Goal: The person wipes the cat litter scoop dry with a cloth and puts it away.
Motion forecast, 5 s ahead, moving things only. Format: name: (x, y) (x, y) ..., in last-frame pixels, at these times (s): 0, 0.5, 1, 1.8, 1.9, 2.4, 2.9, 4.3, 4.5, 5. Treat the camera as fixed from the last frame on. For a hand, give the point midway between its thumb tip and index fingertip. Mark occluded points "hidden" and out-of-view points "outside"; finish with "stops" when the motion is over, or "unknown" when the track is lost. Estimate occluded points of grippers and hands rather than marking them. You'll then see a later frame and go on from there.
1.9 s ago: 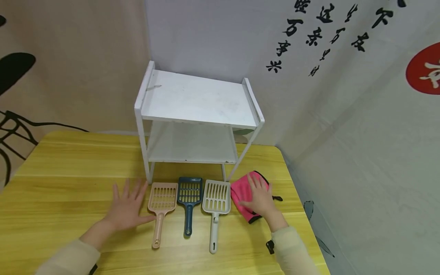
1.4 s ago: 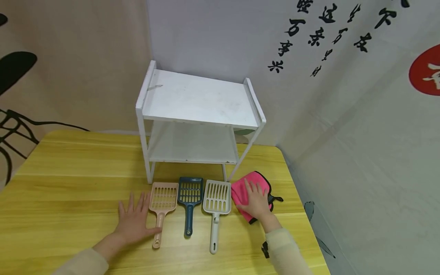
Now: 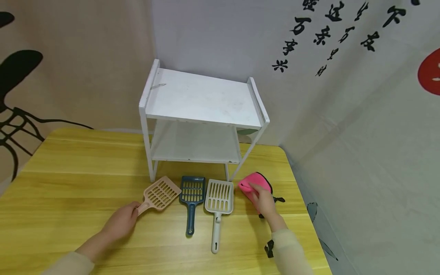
peach plastic litter scoop: (157, 197) (162, 195) (173, 194) (199, 192) (197, 191) (192, 193) (192, 193) (195, 191) (194, 194) (203, 202)
pink cloth with black trim: (254, 187) (257, 195) (260, 196) (241, 200) (237, 201) (221, 209) (218, 209) (241, 197) (238, 194) (226, 203)
left hand: (137, 210) (139, 204) (150, 198) (177, 191) (177, 191) (181, 192) (181, 191) (170, 190) (171, 191) (182, 195)
right hand: (246, 188) (254, 184) (262, 179) (235, 182) (228, 182) (201, 192) (201, 193) (229, 183) (226, 179) (208, 187)

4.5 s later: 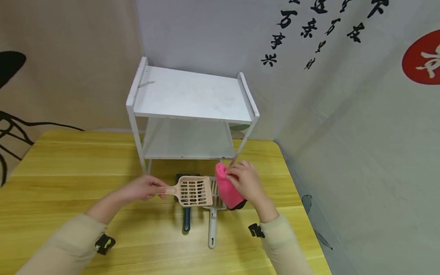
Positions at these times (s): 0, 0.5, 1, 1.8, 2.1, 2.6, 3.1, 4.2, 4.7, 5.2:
peach plastic litter scoop: (188, 191) (196, 199) (195, 197) (184, 186) (184, 191) (185, 190) (185, 189) (192, 199) (196, 202) (198, 204)
pink cloth with black trim: (228, 189) (217, 198) (225, 203) (231, 192) (209, 197) (211, 197) (229, 192) (226, 198) (213, 181) (205, 183)
left hand: (164, 190) (175, 193) (173, 192) (158, 188) (164, 192) (166, 191) (163, 189) (171, 193) stops
right hand: (219, 175) (201, 183) (209, 184) (221, 175) (198, 186) (201, 184) (220, 175) (211, 179) (206, 167) (198, 169)

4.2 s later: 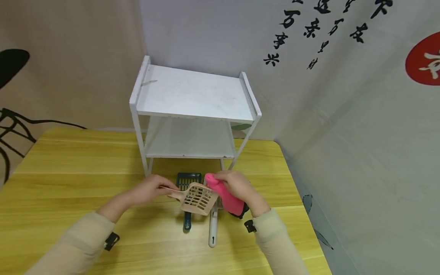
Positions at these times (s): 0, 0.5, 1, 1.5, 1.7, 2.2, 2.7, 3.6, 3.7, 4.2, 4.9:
peach plastic litter scoop: (193, 198) (198, 201) (200, 203) (192, 197) (189, 192) (183, 180) (188, 169) (195, 124) (195, 118) (186, 102) (182, 99)
pink cloth with black trim: (228, 197) (214, 181) (207, 182) (220, 192) (223, 194) (237, 192) (245, 190) (241, 194) stops
left hand: (172, 192) (173, 192) (175, 192) (167, 189) (163, 186) (155, 179) (156, 168) (161, 130) (161, 126) (156, 112) (158, 121)
right hand: (213, 178) (208, 166) (200, 169) (209, 169) (214, 168) (234, 169) (244, 170) (240, 173) stops

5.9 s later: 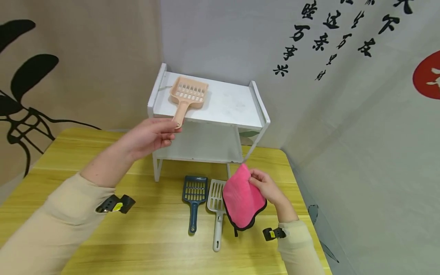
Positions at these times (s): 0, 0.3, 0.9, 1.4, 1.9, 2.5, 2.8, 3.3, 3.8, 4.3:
peach plastic litter scoop: (187, 98) (183, 93) (180, 90) stops
dark blue plastic litter scoop: (195, 198) (195, 198) (195, 198) (195, 198) (195, 198) (195, 198) (195, 198) (195, 198) (195, 196) (190, 190)
left hand: (176, 124) (179, 123) (183, 121) (182, 119) (179, 134) (179, 173) (177, 188) (184, 211) (190, 213) (175, 200)

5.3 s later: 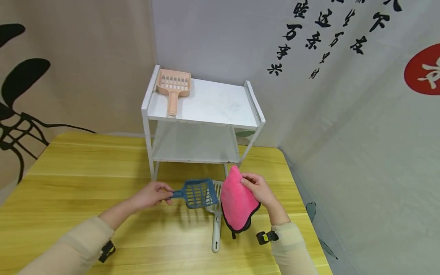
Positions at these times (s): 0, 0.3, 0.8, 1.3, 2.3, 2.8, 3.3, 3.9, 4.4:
dark blue plastic litter scoop: (194, 194) (197, 198) (201, 198) (198, 195) (202, 200) (202, 205) (201, 200) (200, 196) (196, 191)
pink cloth with black trim: (238, 199) (235, 197) (229, 205) (221, 211) (242, 210) (222, 207) (228, 208) (237, 202) (232, 199)
left hand: (169, 194) (173, 195) (182, 194) (185, 193) (179, 196) (184, 197) (181, 195) (175, 192) (170, 193)
right hand: (235, 178) (233, 178) (218, 186) (203, 200) (225, 196) (205, 194) (211, 193) (226, 183) (227, 179)

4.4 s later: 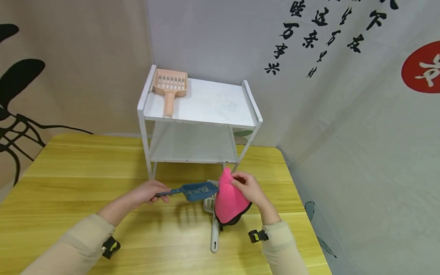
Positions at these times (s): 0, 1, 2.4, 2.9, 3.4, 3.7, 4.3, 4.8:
dark blue plastic litter scoop: (193, 191) (192, 190) (201, 207) (203, 217) (199, 211) (201, 214) (198, 207) (190, 199)
pink cloth with black trim: (230, 199) (209, 205) (231, 191) (217, 199) (227, 203) (217, 191) (214, 188) (220, 197)
left hand: (168, 193) (174, 196) (174, 203) (177, 206) (172, 202) (174, 203) (170, 197) (161, 193)
right hand: (225, 179) (203, 185) (228, 174) (210, 192) (218, 187) (216, 178) (213, 177) (220, 178)

